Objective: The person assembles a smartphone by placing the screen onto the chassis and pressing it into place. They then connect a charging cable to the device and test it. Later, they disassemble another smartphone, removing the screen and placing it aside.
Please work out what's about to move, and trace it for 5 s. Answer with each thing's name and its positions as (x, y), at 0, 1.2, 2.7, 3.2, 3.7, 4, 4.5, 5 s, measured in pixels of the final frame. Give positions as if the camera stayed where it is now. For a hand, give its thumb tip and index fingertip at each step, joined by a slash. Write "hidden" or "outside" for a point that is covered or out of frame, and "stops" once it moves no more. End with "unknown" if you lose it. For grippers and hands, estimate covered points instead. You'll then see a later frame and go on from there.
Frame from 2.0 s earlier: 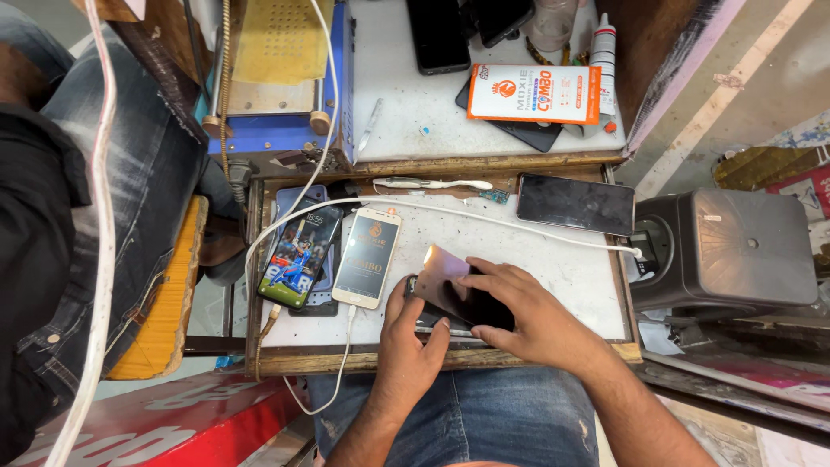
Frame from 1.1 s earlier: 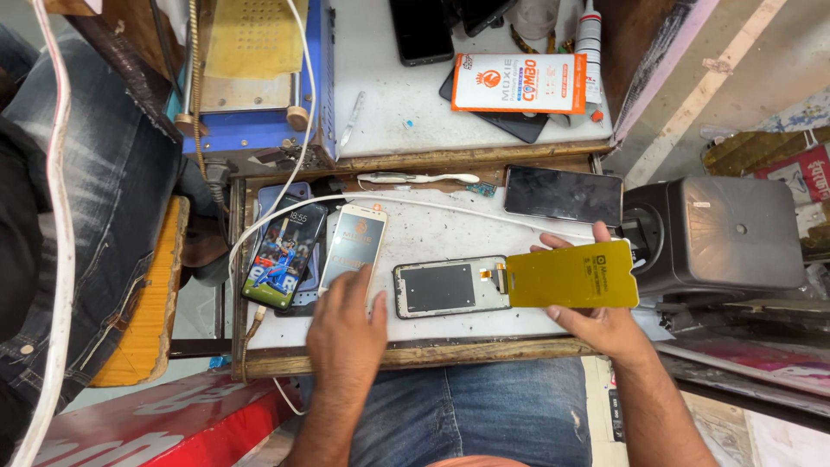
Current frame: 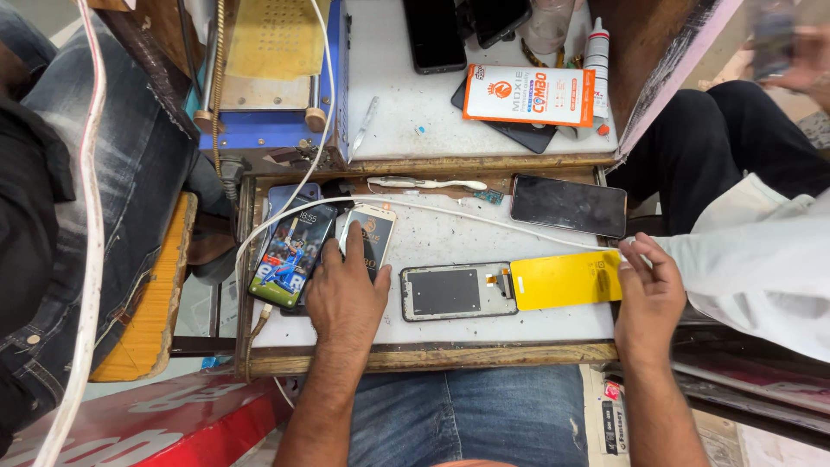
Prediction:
left hand: (390, 272)/(352, 224) (428, 327)/(411, 300) (266, 157)/(260, 152) (390, 296)/(383, 289) (455, 274)/(460, 263) (451, 275)/(457, 266) (447, 275)/(454, 265) (473, 280)/(480, 265)
right hand: (625, 266)/(635, 244) (499, 309)/(496, 277) (482, 323)/(496, 276) (482, 323)/(496, 278) (477, 329)/(490, 284) stops

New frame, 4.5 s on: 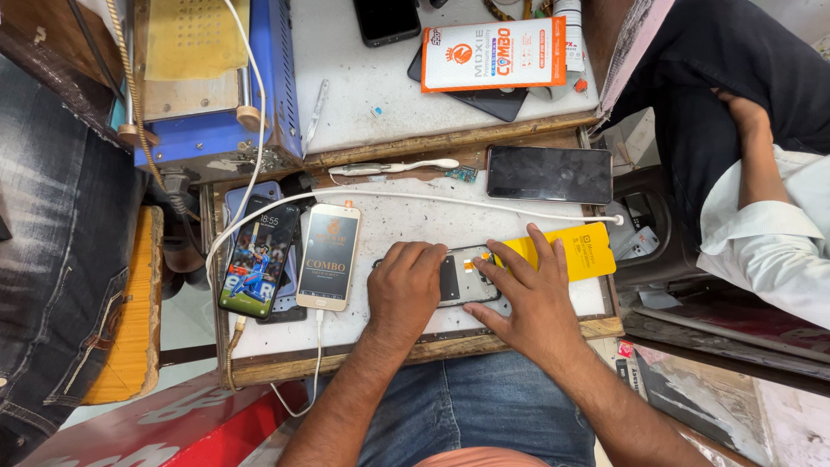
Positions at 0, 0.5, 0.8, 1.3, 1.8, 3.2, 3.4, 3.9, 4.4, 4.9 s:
open phone chassis: (453, 276) (437, 280) (435, 278) (449, 276) (453, 274) (454, 269) (452, 270) (432, 270) (447, 269) (447, 269)
black phone screen with yellow backing: (556, 256) (555, 256) (555, 257) (555, 257) (556, 260) (555, 261) (556, 261) (557, 262) (541, 276) (442, 255)
left hand: (435, 259)/(440, 248) (461, 262)/(466, 245) (463, 262)/(469, 247) (430, 263)/(435, 251) (435, 263)/(438, 249) (425, 252)/(425, 250) (424, 252)/(423, 246) (489, 241)/(488, 236) (483, 311)/(494, 282) (468, 271)/(463, 260)
right hand: (468, 315)/(478, 265) (473, 312)/(479, 262) (472, 312)/(478, 263) (471, 311)/(477, 266) (473, 310)/(480, 267) (493, 303)/(500, 248) (515, 298)/(523, 243) (512, 299)/(521, 244) (544, 302)/(535, 230) (557, 222)/(572, 159)

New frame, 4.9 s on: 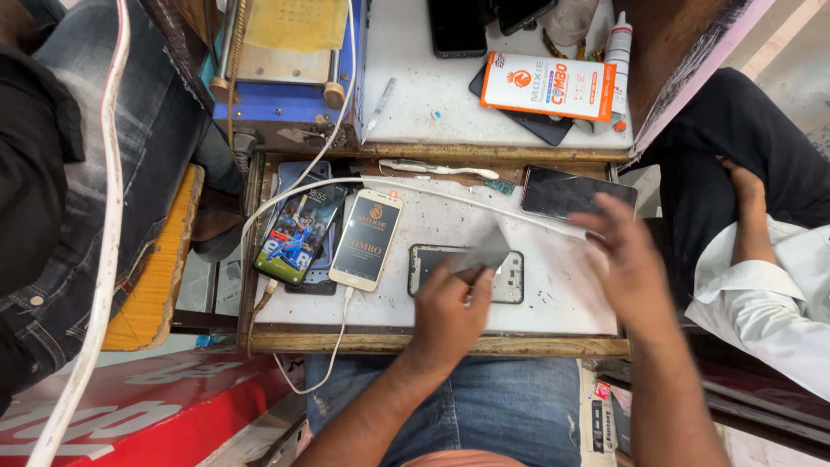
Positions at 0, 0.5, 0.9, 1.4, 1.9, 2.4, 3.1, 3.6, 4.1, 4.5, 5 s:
open phone chassis: (466, 275) (490, 275) (480, 276) (459, 276) (453, 277) (462, 279) (454, 276) (452, 276) (451, 275) (466, 277) (472, 275)
black phone screen with yellow backing: (477, 253) (446, 226) (472, 214) stops
small metal blade tool: hidden hidden hidden (515, 271) (517, 270) (509, 298) hidden hidden hidden hidden (435, 310)
left hand: (485, 279)/(482, 268) (454, 252)/(450, 259) (418, 260)/(420, 233) (519, 276)/(522, 261) (521, 274)/(521, 264) (516, 298)/(515, 294) (526, 280)/(527, 276) (526, 281)/(526, 280) (526, 278)/(526, 276) (512, 311)/(513, 311) (434, 310)/(433, 303)
right hand: (574, 247)/(596, 192) (502, 312)/(529, 249) (521, 325)/(550, 257) (511, 327)/(532, 266) (506, 331)/(528, 270) (513, 326)/(531, 271) (517, 325)/(532, 272) (520, 325)/(534, 271) (518, 325)/(535, 270) (515, 323)/(535, 270) (524, 330)/(524, 320)

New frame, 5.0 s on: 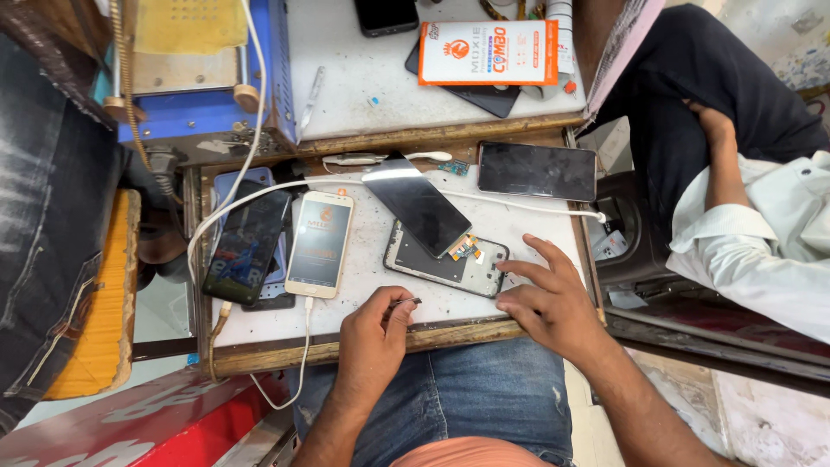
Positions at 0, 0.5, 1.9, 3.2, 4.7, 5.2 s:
open phone chassis: (446, 259) (434, 256) (454, 246) (425, 261) stops
black phone screen with yellow backing: (416, 206) (407, 205) (508, 268) (489, 285) stops
small metal blade tool: (411, 302) (426, 294) (431, 221) hidden hidden hidden
left hand: (410, 302)/(409, 295) (430, 295)/(427, 294) (435, 221)/(428, 219) (489, 225)/(485, 223) (494, 221)/(491, 216) (491, 220)/(486, 215)
right hand: (503, 309)/(502, 299) (440, 260)/(437, 189) (496, 312)/(488, 279) (492, 279)/(495, 252) stops

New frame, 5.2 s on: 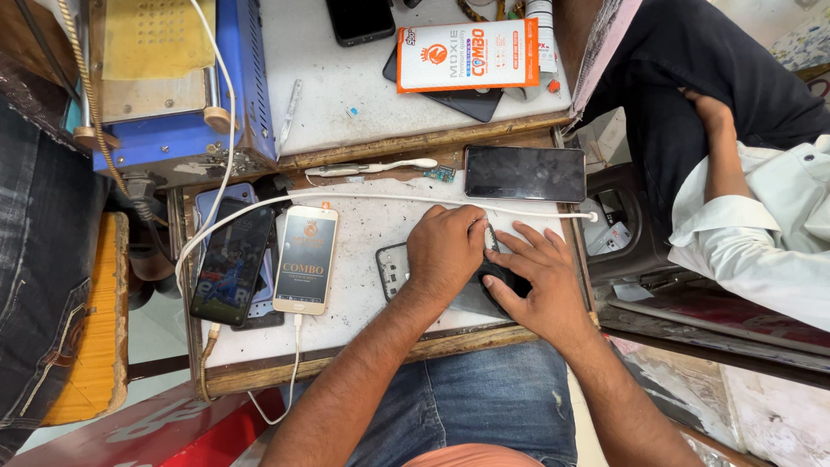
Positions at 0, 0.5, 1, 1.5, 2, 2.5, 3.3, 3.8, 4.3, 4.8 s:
open phone chassis: (419, 266) (420, 265) (421, 265) (443, 255) (452, 251) (447, 255) (443, 260) (450, 263) (435, 248) (438, 244)
black phone screen with yellow backing: (485, 291) (489, 290) (490, 289) (495, 288) (455, 321) (448, 327) stops
small metal blade tool: hidden hidden hidden (402, 302) (398, 230) (393, 209) hidden hidden hidden hidden
left hand: (484, 223)/(479, 218) (489, 229)/(484, 229) (490, 230)/(487, 226) (402, 305)/(398, 310) (394, 234)/(393, 227) (394, 215)/(390, 201) (408, 213)/(404, 210) (438, 229)/(436, 234) (486, 269)/(483, 277) (495, 266)/(490, 275)
right hand: (487, 284)/(488, 256) (488, 284)/(491, 259) (491, 281)/(493, 255) (484, 230)/(485, 215) (494, 264)/(493, 246) (479, 306)/(484, 253) (476, 314)/(480, 260) (477, 306)/(478, 258) (488, 294)/(495, 230) (487, 289)/(506, 223)

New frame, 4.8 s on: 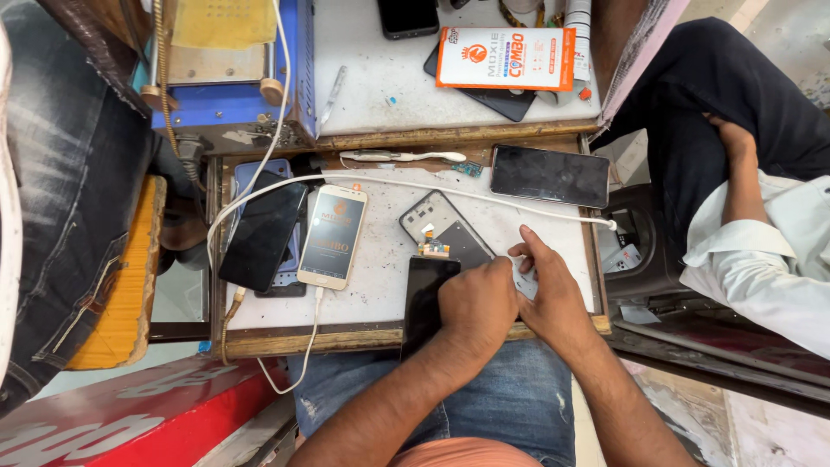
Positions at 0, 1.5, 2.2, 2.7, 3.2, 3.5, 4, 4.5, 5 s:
open phone chassis: (454, 240) (453, 240) (473, 268) (458, 265) (458, 267) (458, 266) (461, 269) (472, 274) (470, 271)
black phone screen with yellow backing: (425, 309) (427, 288) (416, 261) stops
small metal blade tool: hidden (422, 292) (457, 267) hidden hidden hidden hidden hidden hidden
left hand: (508, 267)/(502, 275) (420, 300)/(413, 297) (454, 271)/(452, 260) (501, 270)/(509, 255) (507, 264)/(505, 259) (506, 266)/(504, 264) (499, 263)/(496, 258) (459, 248)/(455, 245) (411, 233)/(403, 233)
right hand: (498, 289)/(523, 225) (492, 266)/(474, 199) (507, 310)/(534, 239) (501, 312)/(509, 288) stops

